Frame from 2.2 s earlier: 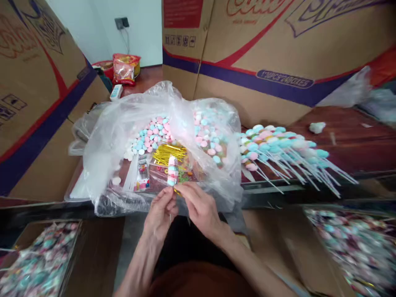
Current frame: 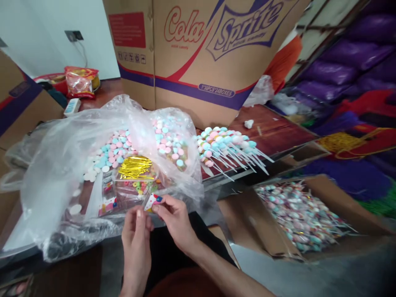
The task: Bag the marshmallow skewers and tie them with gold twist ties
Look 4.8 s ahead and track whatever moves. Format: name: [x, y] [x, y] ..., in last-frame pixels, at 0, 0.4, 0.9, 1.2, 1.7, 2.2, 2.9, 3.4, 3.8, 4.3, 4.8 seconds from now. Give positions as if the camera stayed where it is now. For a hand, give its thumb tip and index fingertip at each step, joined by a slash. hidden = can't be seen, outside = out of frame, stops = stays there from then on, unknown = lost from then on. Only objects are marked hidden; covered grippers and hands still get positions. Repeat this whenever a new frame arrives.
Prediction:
clear printed candy bag: [149, 203] [163, 206] [153, 197] [144, 193] [138, 189] [133, 195] [135, 195] [134, 195] [139, 200] stops
marshmallow skewer: hidden hidden hidden hidden [179, 190] [168, 203] [169, 205] [167, 202] [166, 205] [163, 204] [161, 204]
left hand: [141, 207]/[146, 205] [155, 203]/[149, 207] [145, 193]/[141, 197] [135, 190]/[134, 193] [130, 187]/[131, 194] [122, 190]/[126, 192] [125, 191]/[127, 193] [122, 192]/[124, 193] [127, 193]/[128, 192] [127, 193]/[128, 193] [129, 194]/[131, 196]
right hand: [151, 205]/[154, 211] [173, 200]/[177, 215] [207, 166]/[202, 177] [212, 152]/[212, 153] [201, 203]/[196, 206] [196, 208]/[188, 210] [194, 209]/[187, 212] [191, 215]/[182, 213] [190, 211]/[183, 213] [184, 211]/[179, 216] [182, 212]/[177, 218]

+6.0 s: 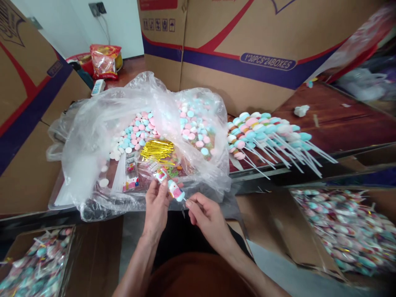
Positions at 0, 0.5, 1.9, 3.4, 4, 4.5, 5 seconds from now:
clear printed candy bag: [165, 181] [157, 179] [110, 177] [127, 172] [129, 169] [144, 168] [154, 173]
marshmallow skewer: [171, 186] [160, 181] [111, 179] [127, 174] [129, 171] [144, 170] [154, 174]
gold twist tie: hidden hidden hidden hidden [152, 153] [143, 185] [153, 191]
left hand: [167, 181]/[168, 179] [158, 179]/[161, 179] [119, 191]/[124, 196] [133, 188]/[130, 191] [134, 184]/[133, 187] [145, 185]/[145, 189] [152, 190]/[154, 193]
right hand: [186, 199]/[189, 213] [183, 209]/[183, 222] [151, 173]/[150, 181] [159, 150]/[157, 153] [153, 155]/[152, 159] [150, 184]/[152, 188] [156, 191]/[162, 195]

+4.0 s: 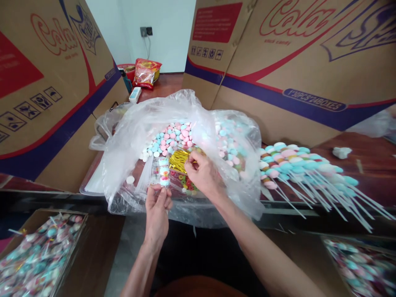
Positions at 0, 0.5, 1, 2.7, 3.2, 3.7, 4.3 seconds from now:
clear printed candy bag: [164, 172] [178, 174] [188, 181] [298, 227] hidden hidden hidden
marshmallow skewer: [164, 173] [178, 176] [188, 183] [297, 229] hidden hidden hidden
gold twist tie: [187, 162] [172, 190] [186, 199] [290, 254] hidden hidden hidden
clear printed candy bag: hidden hidden hidden hidden hidden [190, 199] [210, 207]
left hand: [169, 188]/[163, 190] [179, 191]/[175, 194] [187, 198]/[184, 202] unknown
right hand: [187, 163]/[186, 167] [179, 191]/[180, 196] [189, 200]/[194, 205] [302, 262]/[283, 265] [260, 231]/[253, 226] [197, 195]/[195, 203] [217, 200]/[224, 219]

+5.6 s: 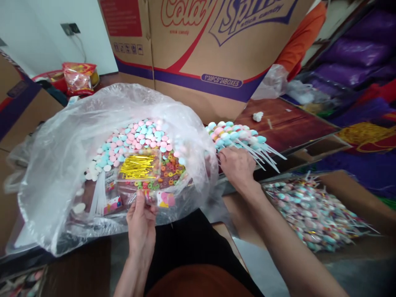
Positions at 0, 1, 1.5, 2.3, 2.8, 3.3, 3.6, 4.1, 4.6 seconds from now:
clear printed candy bag: [155, 199] [135, 199] [140, 204] [137, 201] [142, 201] [144, 200] [141, 200] [140, 198] [135, 201]
marshmallow skewer: hidden [170, 207] [164, 208] [158, 206] [157, 208] [156, 205] [149, 205] [147, 202] [141, 204]
left hand: [142, 189]/[145, 196] [119, 195]/[127, 198] [125, 198]/[134, 201] [130, 198]/[134, 200] [137, 198]/[142, 196] [141, 194]/[147, 198] [145, 197]/[150, 200] [145, 199]/[152, 197] [135, 195]/[144, 195]
right hand: [221, 152]/[221, 158] [200, 216]/[191, 218] [187, 214]/[183, 220] [181, 213]/[176, 218] [174, 217]/[169, 226] [177, 212]/[171, 211] [171, 213]/[165, 211] [167, 214]/[159, 217] [160, 214]/[155, 222]

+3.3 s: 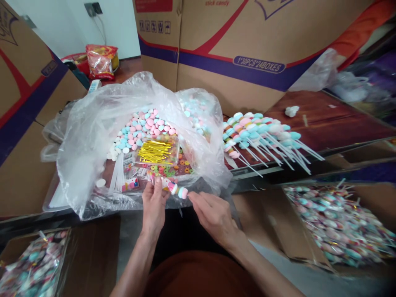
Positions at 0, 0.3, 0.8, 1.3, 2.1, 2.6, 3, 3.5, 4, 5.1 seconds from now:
clear printed candy bag: [162, 182] [160, 182] [158, 180] [154, 182] [148, 181] [151, 182] [152, 185] stops
marshmallow skewer: [173, 189] [167, 187] [164, 184] [159, 185] [153, 185] [154, 185] [156, 187] [160, 187] [159, 187] [155, 186]
left hand: [161, 176]/[164, 181] [164, 179]/[168, 183] [164, 181]/[169, 181] [155, 176]/[163, 178] [147, 173]/[153, 175] [150, 175]/[160, 178] [156, 177]/[163, 181] [159, 178]/[165, 182] [151, 178]/[161, 178] [164, 182]/[167, 185]
right hand: [195, 198]/[188, 196] [188, 198]/[182, 196] [184, 199]/[176, 200] [177, 197]/[172, 204] [175, 201]/[176, 213] [175, 201]/[175, 208] [168, 202]/[172, 192] [169, 195]/[167, 197] [169, 201]/[164, 199] [174, 201]/[171, 210]

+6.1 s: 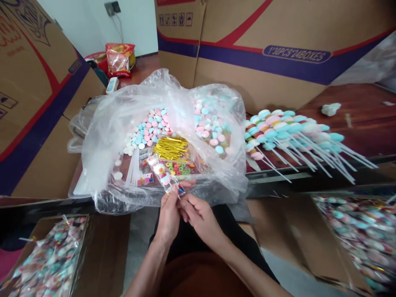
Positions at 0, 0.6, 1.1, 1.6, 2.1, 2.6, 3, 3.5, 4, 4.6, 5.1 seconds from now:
clear printed candy bag: [163, 175] [142, 168] [146, 169] [145, 167] [144, 167] [159, 164] [172, 165] [178, 168] [174, 165] [189, 218] [194, 184]
marshmallow skewer: [165, 177] [142, 170] [147, 170] [145, 169] [144, 169] [159, 166] [172, 167] [178, 170] [174, 167] [189, 216] [194, 185]
gold twist tie: hidden hidden hidden hidden hidden [159, 182] [169, 182] [174, 187] [179, 185] [182, 186] [198, 209]
right hand: [180, 199]/[184, 213] [160, 187]/[168, 201] [177, 148]/[173, 149] [176, 148]/[172, 149] [175, 147]/[171, 150] [164, 185]/[168, 188] [170, 184]/[175, 189] [178, 186]/[177, 188] [189, 185]/[178, 187] [189, 191]/[186, 200] [200, 213]/[198, 224]

